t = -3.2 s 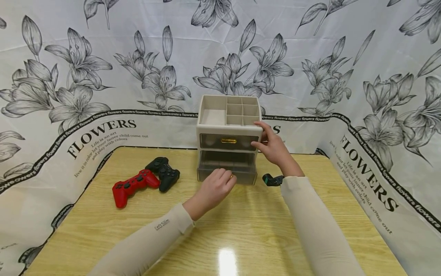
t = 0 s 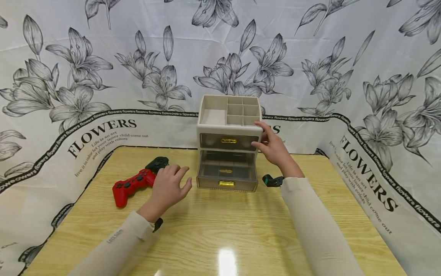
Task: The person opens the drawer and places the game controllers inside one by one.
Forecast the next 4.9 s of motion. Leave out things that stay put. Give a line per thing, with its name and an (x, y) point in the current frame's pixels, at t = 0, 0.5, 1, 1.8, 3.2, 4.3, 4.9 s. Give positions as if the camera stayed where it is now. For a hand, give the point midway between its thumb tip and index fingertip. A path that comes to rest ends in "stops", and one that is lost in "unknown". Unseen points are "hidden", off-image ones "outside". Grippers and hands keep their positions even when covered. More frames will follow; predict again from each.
red game controller: (135, 184) (135, 184) (135, 184) (137, 183) (141, 183) (142, 178) (148, 175)
left hand: (196, 173) (184, 173) (170, 175) (156, 174) (149, 181) (149, 175) (155, 171)

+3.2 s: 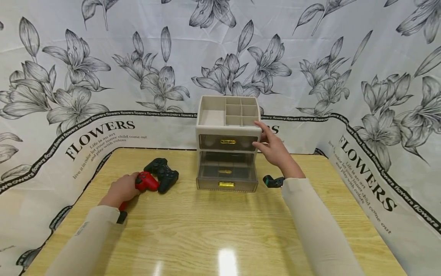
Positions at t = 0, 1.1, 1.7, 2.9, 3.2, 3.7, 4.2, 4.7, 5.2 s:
red game controller: (139, 185) (140, 180) (145, 177) (162, 167) (165, 165) (170, 162) (180, 157) (190, 154) (199, 154)
left hand: (148, 183) (148, 176) (154, 172) (173, 162) (175, 159) (180, 155) (191, 150) (199, 147) (209, 148)

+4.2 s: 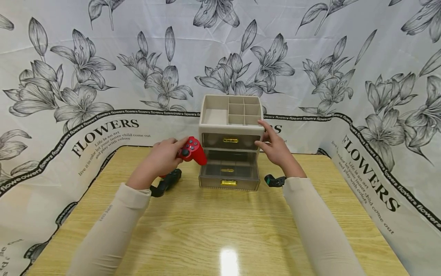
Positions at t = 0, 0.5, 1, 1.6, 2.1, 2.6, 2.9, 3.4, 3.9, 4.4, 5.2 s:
red game controller: (184, 154) (193, 152) (203, 151) (212, 151) (220, 151) (229, 152) (233, 153) (238, 155) (239, 158) (238, 160) (237, 163)
left hand: (194, 148) (202, 146) (212, 146) (220, 146) (228, 146) (237, 146) (242, 147) (246, 151) (246, 153) (245, 155) (244, 160)

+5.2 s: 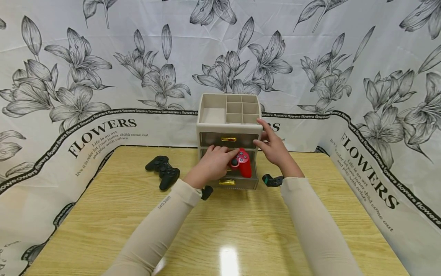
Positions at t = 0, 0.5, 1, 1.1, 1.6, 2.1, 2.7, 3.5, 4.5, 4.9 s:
left hand: (242, 159) (241, 160) (241, 161) (241, 162) (240, 163) (241, 165) (240, 163) (238, 165) (233, 167) (230, 170)

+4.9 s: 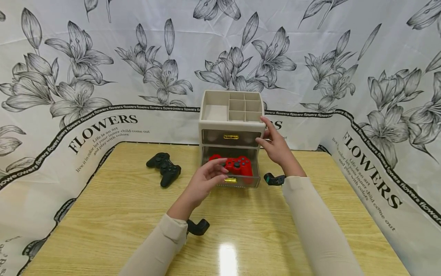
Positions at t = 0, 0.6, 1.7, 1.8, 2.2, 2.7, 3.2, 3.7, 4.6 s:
translucent drawer with gold handle: (230, 176) (230, 176) (230, 176) (230, 176) (230, 176) (229, 176) (229, 175) (230, 171) (230, 164)
left hand: (233, 168) (233, 180) (236, 186) (235, 186) (236, 185) (236, 182) (238, 180) (239, 176) (238, 166)

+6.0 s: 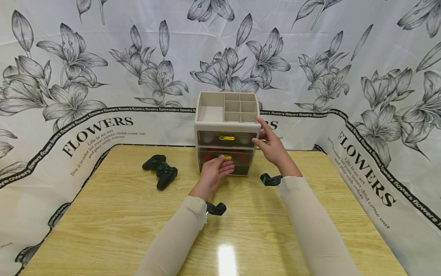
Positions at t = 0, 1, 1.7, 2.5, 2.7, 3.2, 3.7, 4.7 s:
left hand: (232, 158) (233, 154) (233, 161) (231, 168) stops

